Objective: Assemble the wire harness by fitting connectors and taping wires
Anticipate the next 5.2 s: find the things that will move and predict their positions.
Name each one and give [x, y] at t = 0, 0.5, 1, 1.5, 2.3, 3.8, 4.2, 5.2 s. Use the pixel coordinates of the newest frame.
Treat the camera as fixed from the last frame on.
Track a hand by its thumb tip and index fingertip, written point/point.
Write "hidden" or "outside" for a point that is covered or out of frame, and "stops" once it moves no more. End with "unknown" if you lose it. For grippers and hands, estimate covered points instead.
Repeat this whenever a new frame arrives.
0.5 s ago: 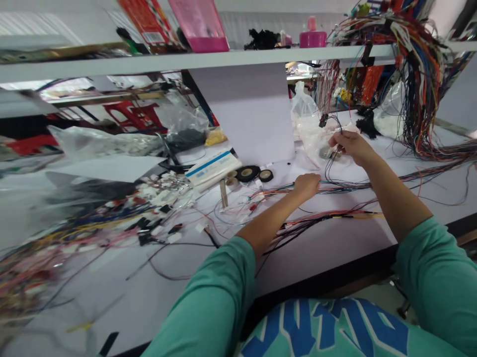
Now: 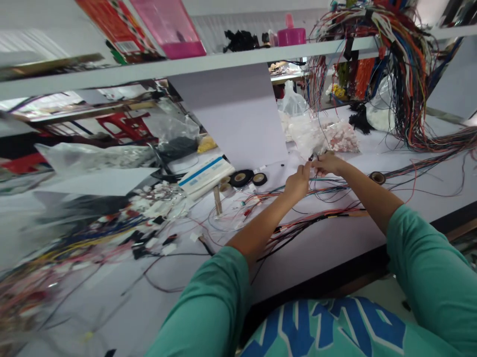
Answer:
black connector with thin dark wires: [312, 159] [307, 167] [299, 177] [363, 126] [241, 139] [325, 253] [342, 251] [353, 256]
black tape roll: [377, 178] [377, 178] [377, 178] [377, 178] [374, 180] [351, 175] stops
left hand: [303, 182]/[308, 164] [299, 178]/[303, 178] [292, 177]/[302, 169] [291, 183]/[296, 175] [271, 118]/[287, 125] [401, 344]/outside [411, 334]/[389, 355] [400, 307]/[391, 332]
right hand: [305, 165]/[313, 168] [307, 170]/[315, 176] [307, 180]/[308, 186] [393, 96]/[375, 120] [372, 184]/[371, 179] [356, 181]/[356, 183] [344, 169]/[343, 174] [275, 230]/[278, 228]

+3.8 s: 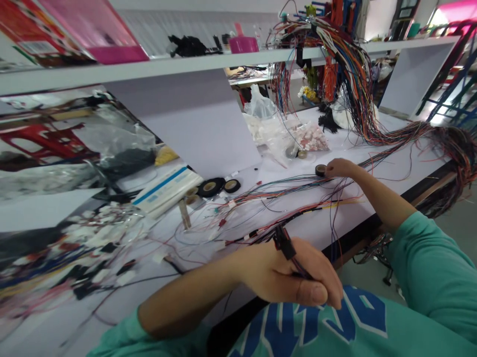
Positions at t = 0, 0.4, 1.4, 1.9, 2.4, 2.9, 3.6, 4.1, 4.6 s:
black connector with thin dark wires: [283, 241] [302, 238] [319, 241] [306, 251] [278, 248] [269, 239] [245, 217] [242, 215] [219, 200]
left hand: [336, 296]/[343, 329] [348, 288]/[345, 314] [354, 275]/[354, 299] [342, 284]/[345, 300] [314, 273]/[324, 284] [308, 258]/[317, 269] [286, 225]/[298, 233] [281, 220]/[293, 228] [259, 190]/[264, 194]
right hand: [327, 176]/[327, 178] [314, 166]/[313, 170] [245, 231]/[250, 230] [257, 179]/[239, 183] [343, 155]/[338, 141] [333, 176]/[343, 185] [325, 154]/[329, 156] [348, 116]/[350, 120] [274, 214]/[263, 195]

